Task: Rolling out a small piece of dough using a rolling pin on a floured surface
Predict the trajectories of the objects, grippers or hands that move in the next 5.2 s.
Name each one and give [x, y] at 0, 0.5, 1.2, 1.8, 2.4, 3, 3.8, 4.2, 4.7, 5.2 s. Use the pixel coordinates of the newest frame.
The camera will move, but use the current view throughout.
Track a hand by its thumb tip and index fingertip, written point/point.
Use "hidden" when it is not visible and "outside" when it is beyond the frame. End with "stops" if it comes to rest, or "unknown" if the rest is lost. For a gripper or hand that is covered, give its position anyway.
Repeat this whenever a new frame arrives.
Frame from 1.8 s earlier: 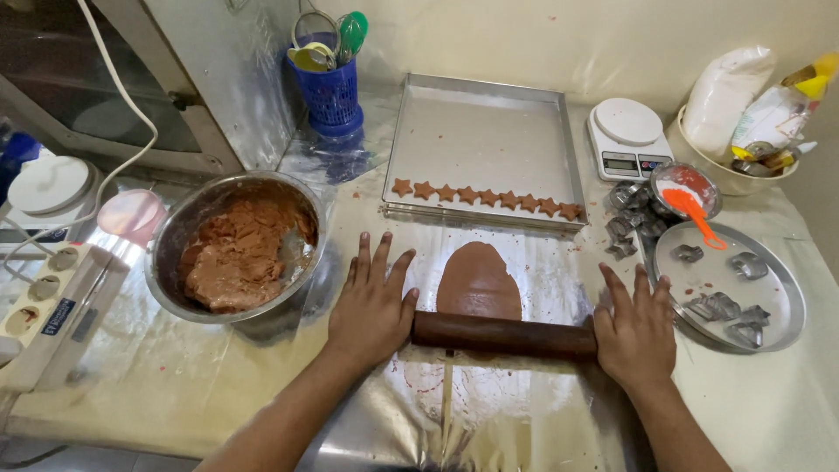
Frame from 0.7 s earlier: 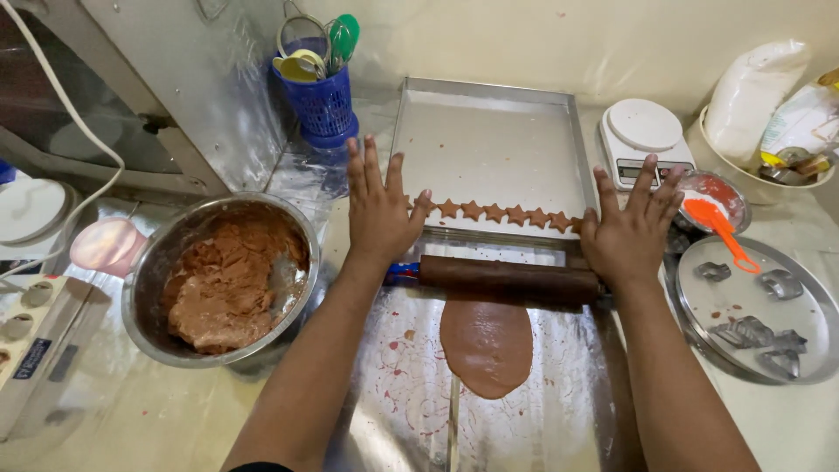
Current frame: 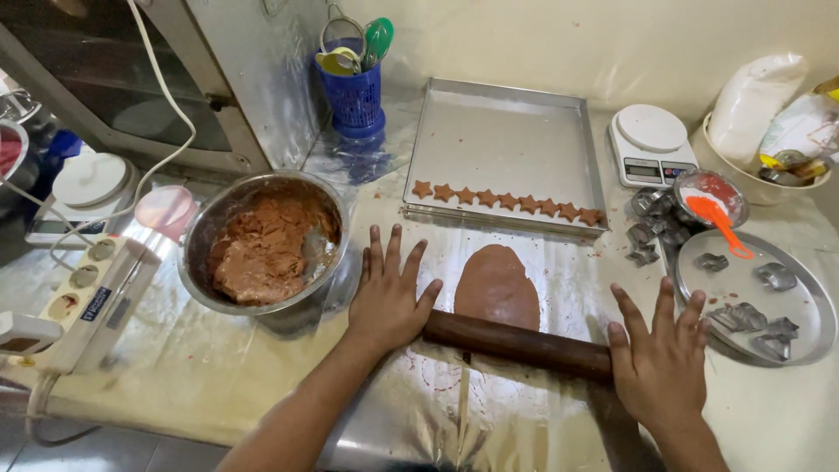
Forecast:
brown wooden rolling pin with blue handles: [516, 346] [523, 271] [522, 287] [523, 331] [522, 332] [499, 331] [499, 324] [496, 337] [503, 289] [499, 307]
left hand: [439, 283]/[421, 239] [449, 192]/[424, 155] [465, 211]/[446, 168] [445, 286]/[443, 236] [441, 307]/[421, 299] [420, 274]/[397, 302] [419, 271]/[422, 237] [413, 284]/[419, 260] [431, 227]/[425, 197] [421, 249]/[422, 222]
right hand: [614, 328]/[619, 287] [607, 212]/[622, 182] [605, 259]/[619, 225] [621, 325]/[621, 280] [617, 331]/[620, 344] [595, 322]/[600, 352] [591, 312]/[607, 274] [596, 337]/[601, 298] [591, 265]/[610, 233] [592, 302]/[597, 263]

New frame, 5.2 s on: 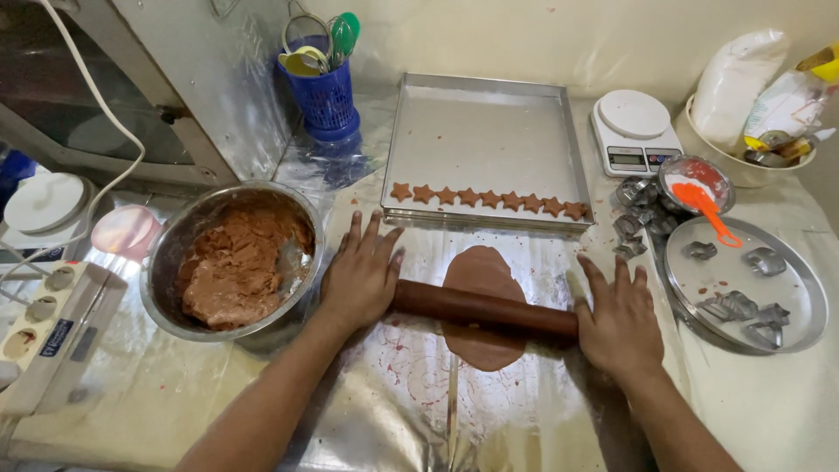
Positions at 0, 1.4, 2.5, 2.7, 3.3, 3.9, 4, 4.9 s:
brown wooden rolling pin with blue handles: [485, 311] [488, 310] [491, 262] [489, 285] [490, 253] [490, 276] [490, 291] [492, 247]
left hand: [400, 256]/[400, 227] [397, 259]/[392, 220] [401, 200]/[383, 163] [398, 229]/[384, 189] [412, 187]/[394, 147] [406, 220]/[390, 186] [402, 245]/[388, 210] [411, 182]/[396, 146]
right hand: [580, 300]/[583, 259] [583, 301]/[588, 255] [581, 222]/[594, 181] [582, 259]/[593, 216] [580, 210]/[597, 169] [581, 247]/[594, 203] [582, 263]/[594, 215] [576, 201]/[589, 154]

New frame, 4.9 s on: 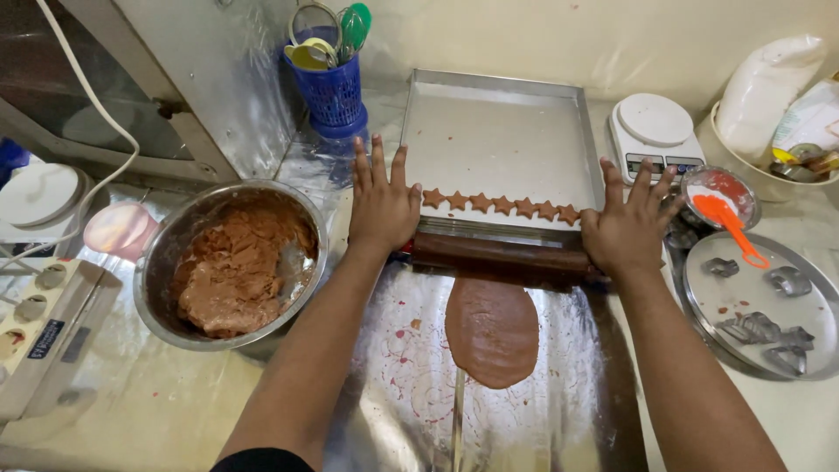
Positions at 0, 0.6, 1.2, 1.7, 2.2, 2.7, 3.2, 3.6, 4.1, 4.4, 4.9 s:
brown wooden rolling pin with blue handles: [501, 257] [498, 310] [499, 312] [502, 257] [498, 338] [498, 291] [498, 298] [499, 351] [500, 275] [500, 269] [500, 342]
left hand: [417, 186]/[402, 148] [402, 263]/[392, 224] [407, 264]/[399, 221] [421, 195]/[405, 153] [401, 297]/[397, 256] [407, 246]/[398, 203] [415, 252]/[401, 210] [398, 322]/[395, 288] [417, 227]/[402, 183] [415, 212]/[400, 169] [401, 315]/[389, 310]
right hand: [591, 211]/[607, 162] [600, 293]/[615, 237] [601, 302]/[607, 250] [595, 222]/[609, 175] [604, 339]/[597, 296] [597, 271]/[603, 226] [595, 282]/[604, 237] [604, 355]/[592, 320] [591, 251]/[603, 205] [592, 243]/[604, 198] [605, 350]/[614, 347]

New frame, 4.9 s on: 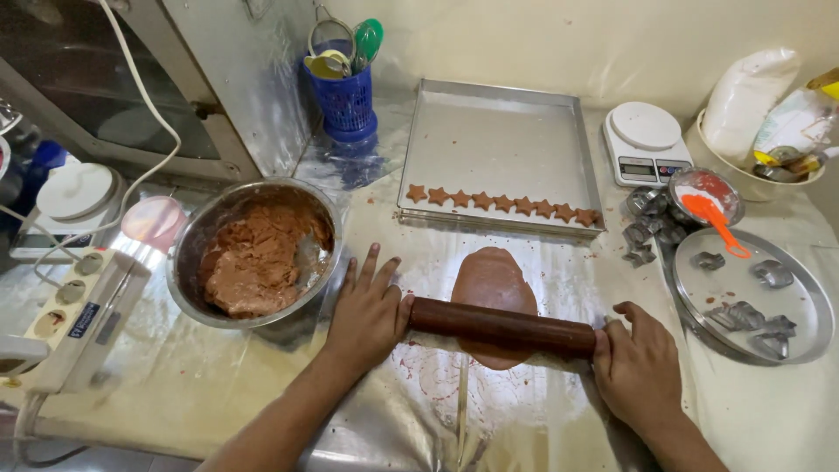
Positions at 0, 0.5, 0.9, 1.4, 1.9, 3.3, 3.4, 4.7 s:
brown wooden rolling pin with blue handles: [502, 326] [501, 248] [502, 248] [498, 283] [494, 333] [497, 323] [499, 303] [511, 262]
left hand: [411, 299]/[398, 297] [423, 221]/[406, 223] [425, 180]/[410, 161] [414, 231]/[400, 196] [400, 296]/[399, 250] [407, 289]/[400, 250] [413, 263]/[408, 220] [426, 236]/[410, 243]
right hand: [600, 335]/[609, 333] [586, 247]/[599, 257] [594, 195]/[606, 173] [579, 258]/[594, 221] [588, 344]/[588, 302] [594, 330]/[585, 298] [589, 293]/[588, 265] [604, 265]/[609, 269]

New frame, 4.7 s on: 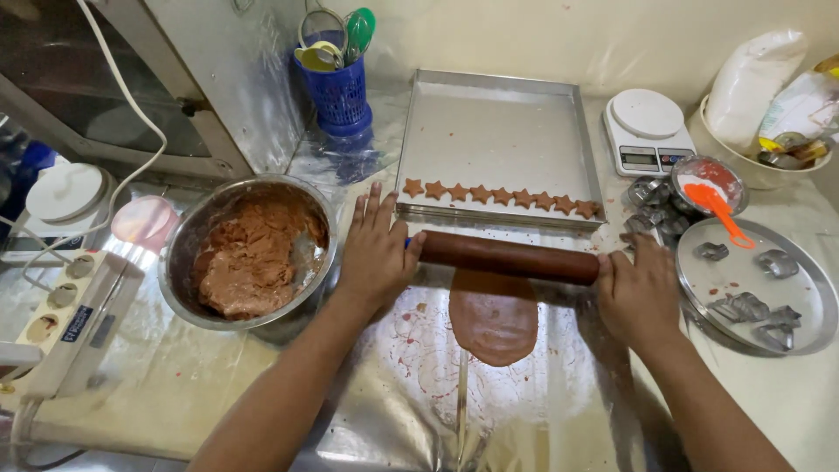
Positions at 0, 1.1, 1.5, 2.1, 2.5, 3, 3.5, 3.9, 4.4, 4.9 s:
brown wooden rolling pin with blue handles: [509, 258] [499, 278] [499, 335] [504, 268] [507, 259] [503, 321] [503, 331] [507, 308] [420, 160] [377, 149]
left hand: [422, 233]/[406, 240] [416, 222]/[394, 196] [405, 290]/[398, 250] [425, 211]/[409, 165] [430, 193]/[416, 153] [422, 276]/[418, 242] [432, 311]/[409, 284] [436, 330]/[405, 290] [405, 235]/[372, 220] [379, 208]/[356, 197]
right hand: [603, 259]/[609, 263] [585, 245]/[600, 217] [598, 334]/[595, 293] [593, 252]/[608, 201] [597, 237]/[612, 187] [604, 327]/[594, 284] [594, 371]/[597, 333] [610, 329]/[616, 302] [479, 284]/[489, 247] [452, 302]/[473, 248]

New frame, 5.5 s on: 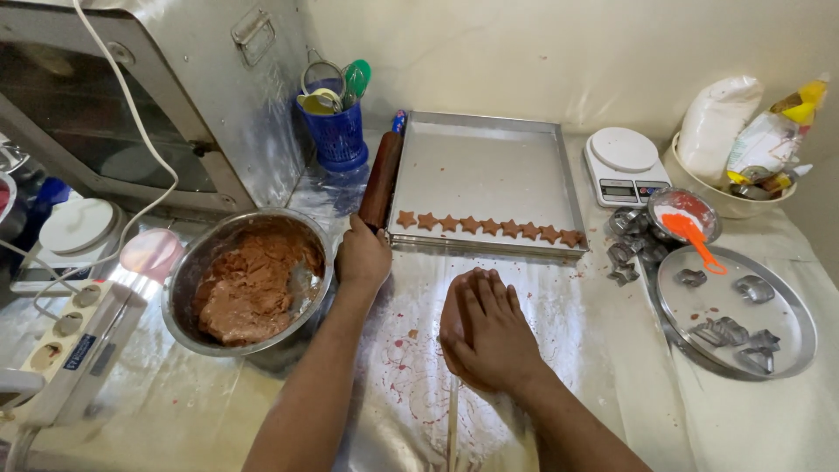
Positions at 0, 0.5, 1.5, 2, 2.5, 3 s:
left hand: [379, 231]/[358, 219] [489, 319]/[488, 278] [525, 351]/[499, 287] [495, 334]/[487, 274] [510, 367]/[490, 286] [535, 366]/[509, 295]
right hand: [445, 326]/[463, 277] [529, 300]/[526, 273] [539, 298]/[531, 269] [503, 311]/[495, 283] [490, 319]/[492, 286] [521, 302]/[527, 277]

